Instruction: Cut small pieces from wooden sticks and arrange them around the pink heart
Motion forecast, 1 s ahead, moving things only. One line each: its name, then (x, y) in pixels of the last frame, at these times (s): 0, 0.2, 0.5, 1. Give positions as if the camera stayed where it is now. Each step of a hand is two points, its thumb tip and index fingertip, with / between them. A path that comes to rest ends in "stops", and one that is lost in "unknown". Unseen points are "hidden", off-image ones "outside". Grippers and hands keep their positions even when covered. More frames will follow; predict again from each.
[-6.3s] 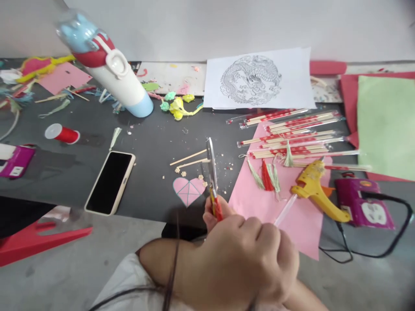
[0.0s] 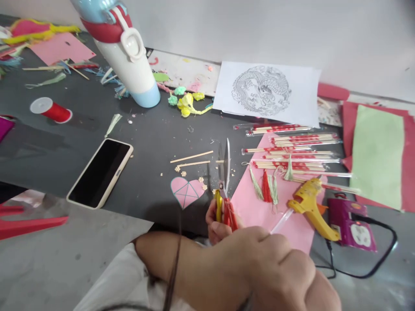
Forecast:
scissors with red and yellow handles: (224, 194) (233, 195) (233, 224) (234, 255)
short wooden stick piece: hidden (225, 165) (217, 193) (224, 225)
left hand: (298, 276)/(304, 292) (239, 217)/(247, 214) (214, 200)/(213, 191) (212, 230)/(219, 235)

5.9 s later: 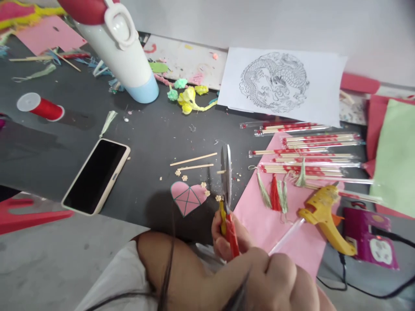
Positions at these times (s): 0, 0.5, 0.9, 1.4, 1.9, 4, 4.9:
scissors with red and yellow handles: hidden (239, 240) (234, 265) (234, 268) (234, 266) (241, 235) (241, 235)
short wooden stick piece: hidden (229, 194) (222, 238) (226, 246) (227, 239) hidden hidden

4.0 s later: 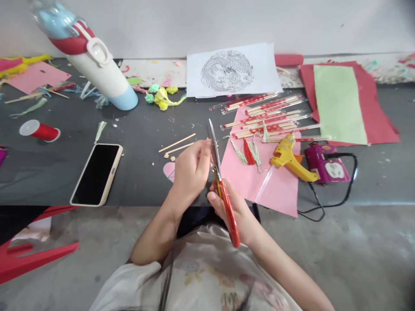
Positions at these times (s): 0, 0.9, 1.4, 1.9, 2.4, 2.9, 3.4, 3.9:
left hand: (211, 140)/(210, 161) (210, 141)/(209, 164) (209, 143)/(211, 165) (206, 138)/(208, 160) (206, 140)/(206, 159) (202, 156)/(203, 165) (201, 159)/(202, 171) (213, 191)/(208, 211)
right hand: (207, 192)/(212, 194) (210, 196)/(210, 191) (210, 196)/(213, 196) (212, 189)/(215, 194) (211, 191)/(214, 194) (216, 201)/(215, 196) (213, 204)/(223, 204) (211, 183)/(220, 188)

